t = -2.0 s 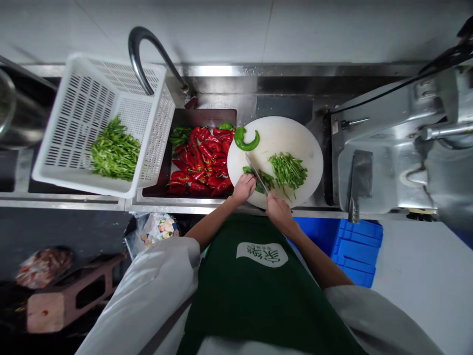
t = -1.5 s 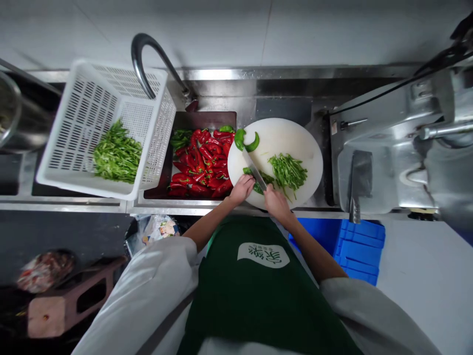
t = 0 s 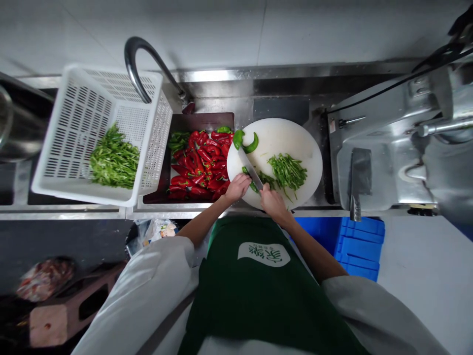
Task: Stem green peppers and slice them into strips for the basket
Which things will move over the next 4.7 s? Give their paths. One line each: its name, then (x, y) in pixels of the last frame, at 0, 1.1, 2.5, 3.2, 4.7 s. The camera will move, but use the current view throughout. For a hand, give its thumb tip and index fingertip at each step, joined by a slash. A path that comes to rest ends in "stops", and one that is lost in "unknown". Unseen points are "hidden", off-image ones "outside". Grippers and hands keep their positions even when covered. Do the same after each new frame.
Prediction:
steel cleaver: (251, 171) (253, 178) (255, 179) (261, 187) (276, 180)
curved green pepper: (247, 147) (247, 147) (247, 147) (247, 147) (251, 177)
left hand: (250, 184)/(253, 183) (249, 185)/(252, 184) (244, 175)/(246, 176) (252, 183)/(254, 184) (244, 167)/(240, 159)
right hand: (262, 193)/(263, 191) (262, 202)/(263, 199) (266, 198)/(268, 198) (274, 212)/(274, 208) (278, 207)/(280, 189)

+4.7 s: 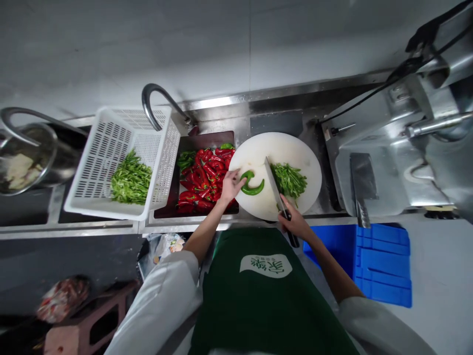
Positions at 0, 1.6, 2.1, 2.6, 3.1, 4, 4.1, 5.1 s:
steel cleaver: (275, 188) (255, 192) (272, 189) (273, 187) (249, 192) (262, 187) (264, 187) (267, 192)
curved green pepper: (251, 187) (241, 187) (251, 186) (237, 183) (235, 186) (250, 190) (251, 193) (255, 191)
left hand: (244, 179)/(239, 171) (207, 183)/(210, 181) (248, 184)/(244, 180) (235, 180)/(229, 179) (233, 184)/(228, 185) (249, 195)/(254, 192) (248, 193)/(256, 188) (258, 193)/(258, 192)
right hand: (279, 215)/(280, 197) (258, 226)/(262, 208) (272, 220)/(277, 200) (280, 209)/(278, 205) (262, 212)/(262, 216) (276, 204)/(279, 203) (278, 203)/(281, 202) (284, 211)/(284, 210)

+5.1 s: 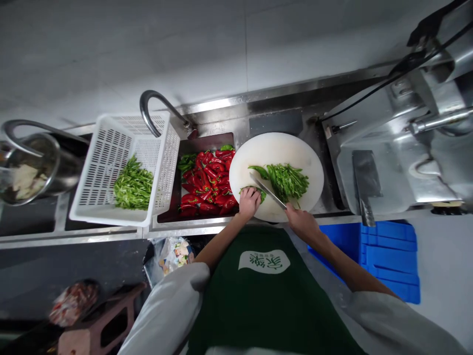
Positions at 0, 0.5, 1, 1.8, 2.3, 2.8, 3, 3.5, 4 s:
steel cleaver: (270, 193) (265, 193) (254, 186) (251, 183) (249, 185) (247, 186) (258, 184) (248, 185) (247, 184)
left hand: (261, 194)/(261, 194) (260, 195)/(261, 194) (257, 196)/(259, 195) (256, 196)/(257, 195) stops
right hand: (287, 212)/(287, 211) (279, 208)/(280, 206) (270, 202)/(271, 200) (267, 202)/(269, 201) (266, 202)/(267, 200) (263, 203)/(264, 201) (272, 197)/(274, 197) (266, 200)/(267, 198) (264, 198)/(265, 198)

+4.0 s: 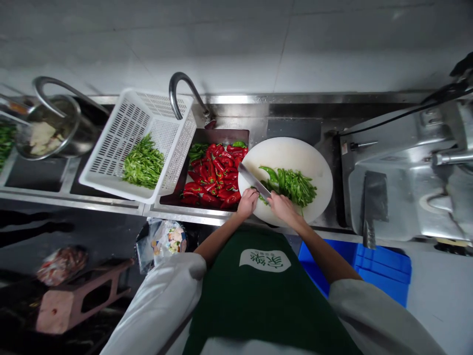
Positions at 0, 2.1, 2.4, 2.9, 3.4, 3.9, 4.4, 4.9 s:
steel cleaver: (256, 182) (263, 187) (262, 189) (258, 186) (257, 186) (270, 170) (269, 172) (262, 171)
curved green pepper: (261, 196) (262, 195) (263, 191) (263, 192) (262, 194) (268, 189) (266, 191) (266, 194)
right hand: (269, 199)/(271, 200) (280, 211)/(279, 204) (279, 207)/(273, 198) (273, 203)/(273, 197) (274, 203)/(272, 197) (280, 192)/(282, 189) (277, 194)/(278, 193) (272, 192)/(273, 190)

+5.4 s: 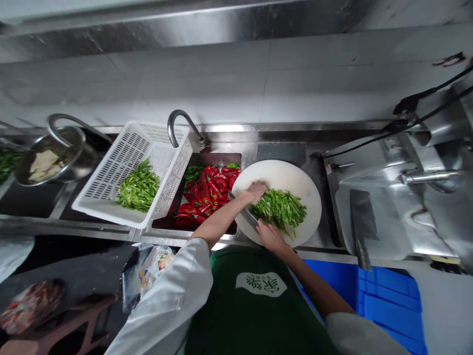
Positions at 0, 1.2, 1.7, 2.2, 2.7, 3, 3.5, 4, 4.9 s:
steel cleaver: (246, 214) (261, 209) (260, 211) (251, 201) (253, 207) (252, 202) (254, 207) (258, 206) (248, 205)
green pepper half: (262, 193) (252, 209) (255, 212) (254, 214) (254, 216) (252, 212) (250, 217) (252, 214) (252, 214)
left hand: (260, 195)/(265, 194) (253, 213)/(255, 211) (254, 212)/(255, 210) (253, 212)/(254, 211) (252, 213)/(252, 212) (249, 211)/(251, 210) (243, 215)/(248, 212) (249, 215)/(251, 213) (249, 215)/(253, 213)
right hand: (258, 227)/(258, 225) (273, 229)/(275, 229) (272, 233)/(271, 231) (266, 226)/(266, 225) (263, 226)/(263, 228) (262, 222)/(263, 222) (264, 221)/(265, 220) (270, 225)/(270, 224) (265, 225)/(262, 219)

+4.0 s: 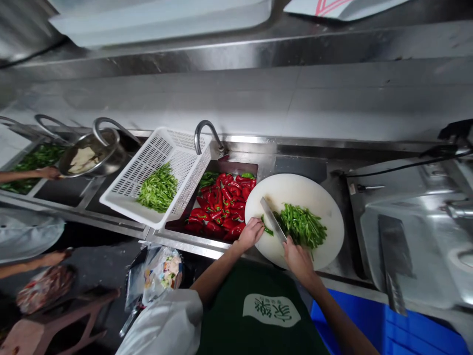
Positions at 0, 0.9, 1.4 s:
steel cleaver: (274, 221) (264, 219) (265, 219)
right hand: (287, 244)/(286, 243) (281, 243)/(278, 235) (276, 238)/(276, 236)

